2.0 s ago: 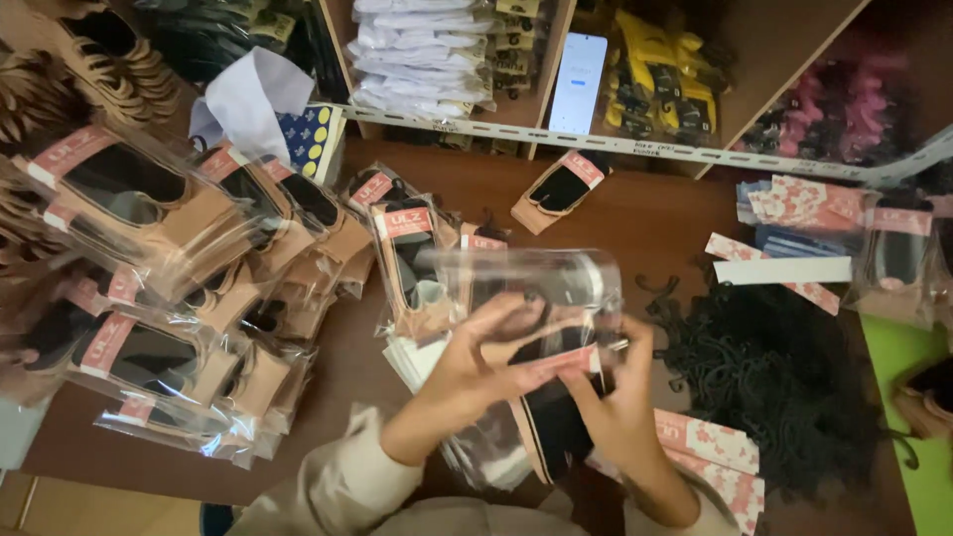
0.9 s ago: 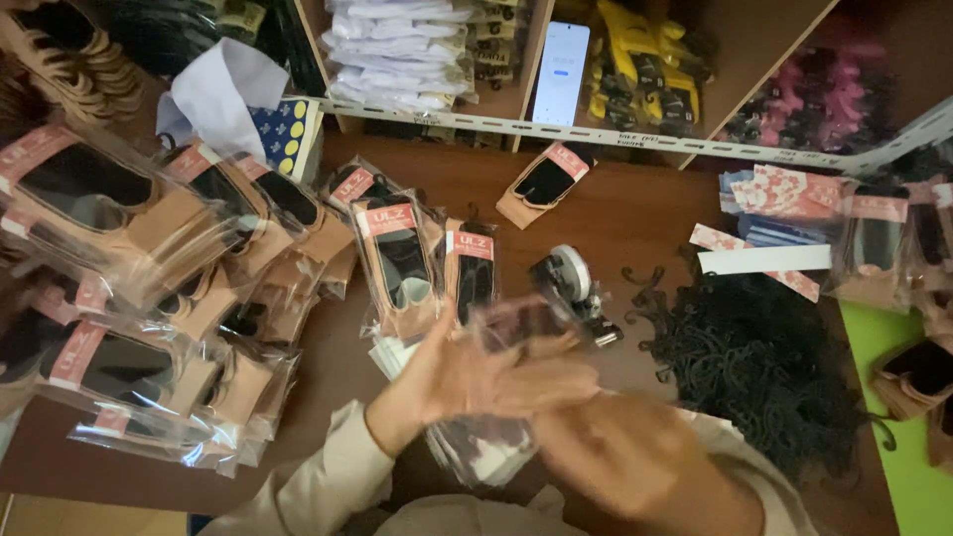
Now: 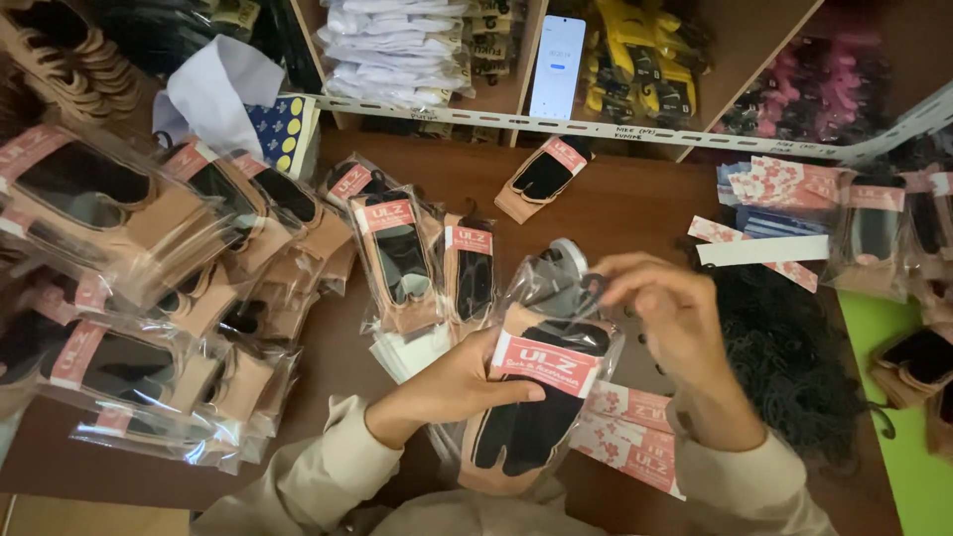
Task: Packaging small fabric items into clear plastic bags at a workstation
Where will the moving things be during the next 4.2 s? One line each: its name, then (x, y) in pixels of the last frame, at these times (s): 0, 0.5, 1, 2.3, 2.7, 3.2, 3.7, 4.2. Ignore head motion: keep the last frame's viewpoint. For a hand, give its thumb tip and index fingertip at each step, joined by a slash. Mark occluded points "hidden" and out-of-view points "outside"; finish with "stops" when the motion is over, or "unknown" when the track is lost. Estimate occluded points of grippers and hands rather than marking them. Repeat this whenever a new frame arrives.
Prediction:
black and beige socks with pink label: (529, 396) (507, 327) (517, 404) (503, 393) (512, 394) (494, 374) (417, 261) (412, 249)
clear plastic bag: (533, 380) (508, 359) (517, 395) (504, 387) (511, 388) (494, 369) (417, 261) (412, 249)
clear plastic bag: hidden hidden hidden hidden hidden hidden (470, 411) (479, 384)
left hand: (537, 401)/(555, 340) (511, 324)/(517, 310) (523, 329)/(520, 307) (484, 350)/(494, 315) (488, 363)/(504, 328) (473, 381)/(473, 321) (425, 360)/(442, 318) (452, 391)/(486, 382)
right hand: (599, 297)/(608, 304) (537, 372)/(548, 337) (536, 336)/(535, 321) (602, 356)/(607, 350) (648, 358)/(647, 370) (518, 379)/(554, 354) (463, 454)/(485, 424) (490, 452)/(485, 413)

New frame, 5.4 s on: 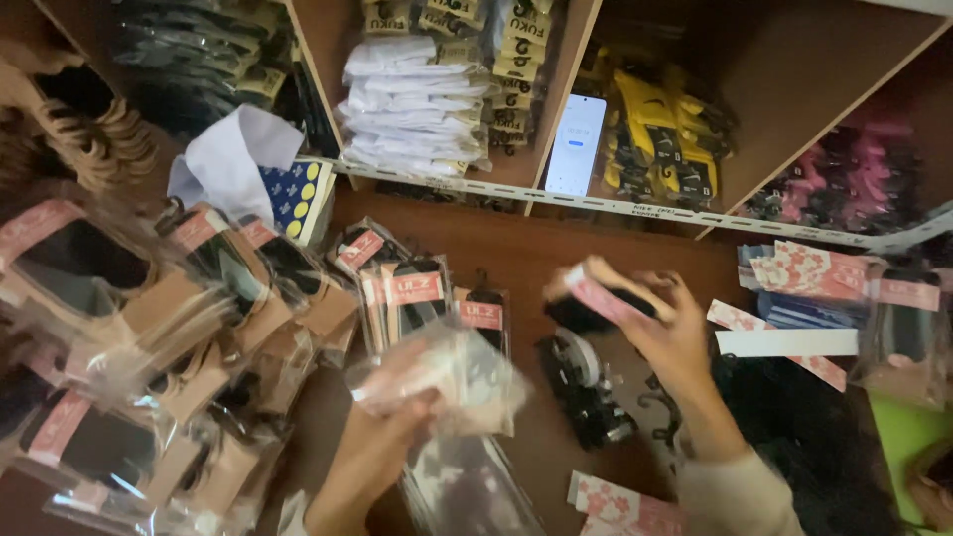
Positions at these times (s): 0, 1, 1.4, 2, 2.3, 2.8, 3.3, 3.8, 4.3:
black and beige socks with pink label: (603, 302) (566, 522) (530, 507) (572, 513) (545, 484) (526, 535) outside (503, 416) (512, 504)
clear plastic bag: (444, 380) (495, 382) (516, 402) (568, 494) (541, 466) (532, 503) (544, 531) (505, 447) (513, 488)
left hand: (431, 400)/(429, 345) (507, 477)/(515, 407) (522, 473)/(518, 421) (461, 486)/(580, 491) (437, 427)/(547, 451) outside/(548, 494) outside/(555, 520) (509, 445)/(507, 396) (521, 440)/(520, 414)
right hand: (618, 309)/(635, 279) (571, 478)/(597, 418) (537, 503)/(534, 494) (598, 517)/outside outside (614, 464)/(625, 420) (624, 475)/(613, 476) (571, 473)/(597, 403) (543, 445)/(539, 426)

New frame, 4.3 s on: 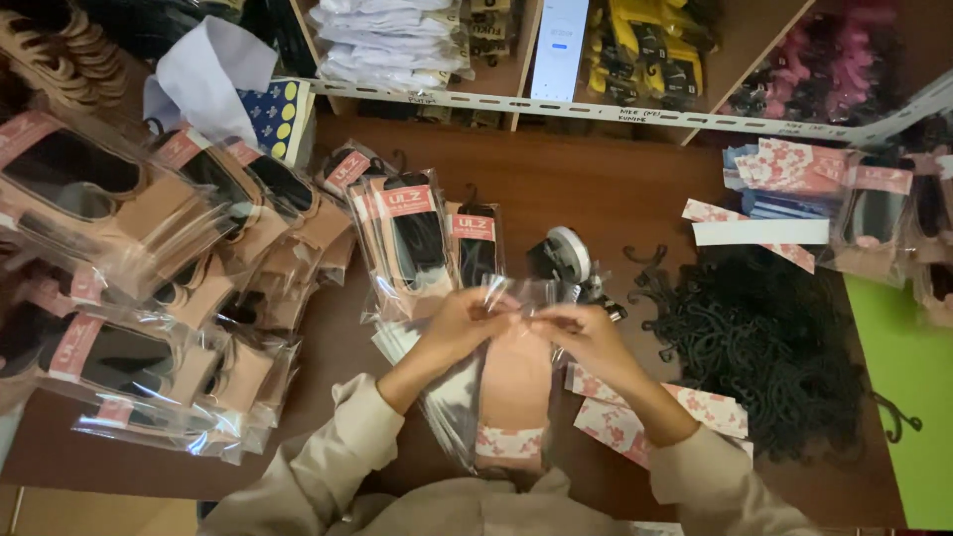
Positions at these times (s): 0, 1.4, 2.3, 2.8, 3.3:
black and beige socks with pink label: (514, 390) (506, 395) (391, 229) (380, 233) (380, 233)
clear plastic bag: (514, 380) (505, 389) (391, 229) (380, 233) (380, 233)
stack of empty clear plastic bags: (444, 399) (444, 399) (444, 399) (434, 390) (462, 410)
left hand: (518, 322)/(515, 302) (481, 354)/(491, 314) (395, 325)/(423, 285) (440, 444)/(433, 404) (469, 495)/(474, 483)
right hand: (539, 330)/(535, 315) (608, 345)/(613, 345) (508, 380)/(521, 353) (474, 409)/(500, 376) (515, 457)/(507, 433)

